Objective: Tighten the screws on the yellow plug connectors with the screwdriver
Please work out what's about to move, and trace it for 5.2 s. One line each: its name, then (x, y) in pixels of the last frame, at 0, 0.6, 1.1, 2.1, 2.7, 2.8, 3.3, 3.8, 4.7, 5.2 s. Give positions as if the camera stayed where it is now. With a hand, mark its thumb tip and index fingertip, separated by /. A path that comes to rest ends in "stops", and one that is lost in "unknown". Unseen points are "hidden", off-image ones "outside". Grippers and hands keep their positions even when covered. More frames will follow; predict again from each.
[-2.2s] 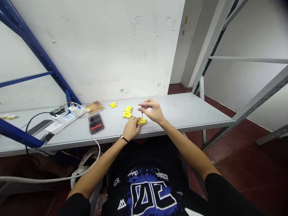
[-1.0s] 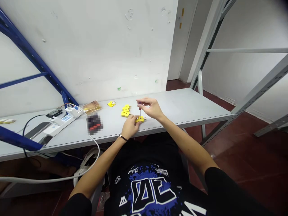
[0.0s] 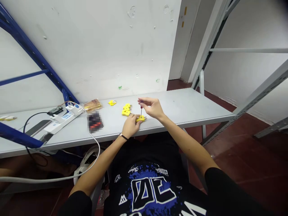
small red-handled screwdriver: (141, 108) (141, 108) (151, 102) (147, 107) (146, 116) hidden hidden hidden hidden (161, 102)
yellow plug connector cover: hidden hidden hidden hidden (140, 118) (139, 116) (153, 106) (147, 109) stops
right hand: (139, 104)/(137, 100) (140, 104)/(137, 100) (149, 99)/(148, 96) (144, 103)/(141, 105) (142, 122)/(142, 118) (143, 118)/(142, 115) (155, 107)/(157, 106) (150, 107)/(150, 106) (151, 108)/(150, 109) (155, 92)/(152, 93)

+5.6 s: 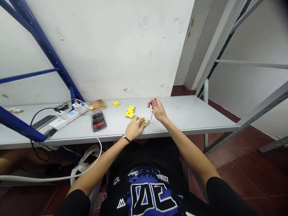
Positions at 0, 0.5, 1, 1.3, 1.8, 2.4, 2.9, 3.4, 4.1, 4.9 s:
small red-handled screwdriver: (152, 112) (149, 114) (149, 113) (147, 114) stops
right hand: (153, 99)/(151, 104) (149, 105)/(147, 109) (145, 111)/(145, 106) (145, 112)/(142, 109) (143, 107)/(141, 103) (141, 109)/(142, 106) (143, 107)/(142, 106) (144, 106)/(143, 105) (140, 113)/(141, 110) (143, 109)/(142, 106)

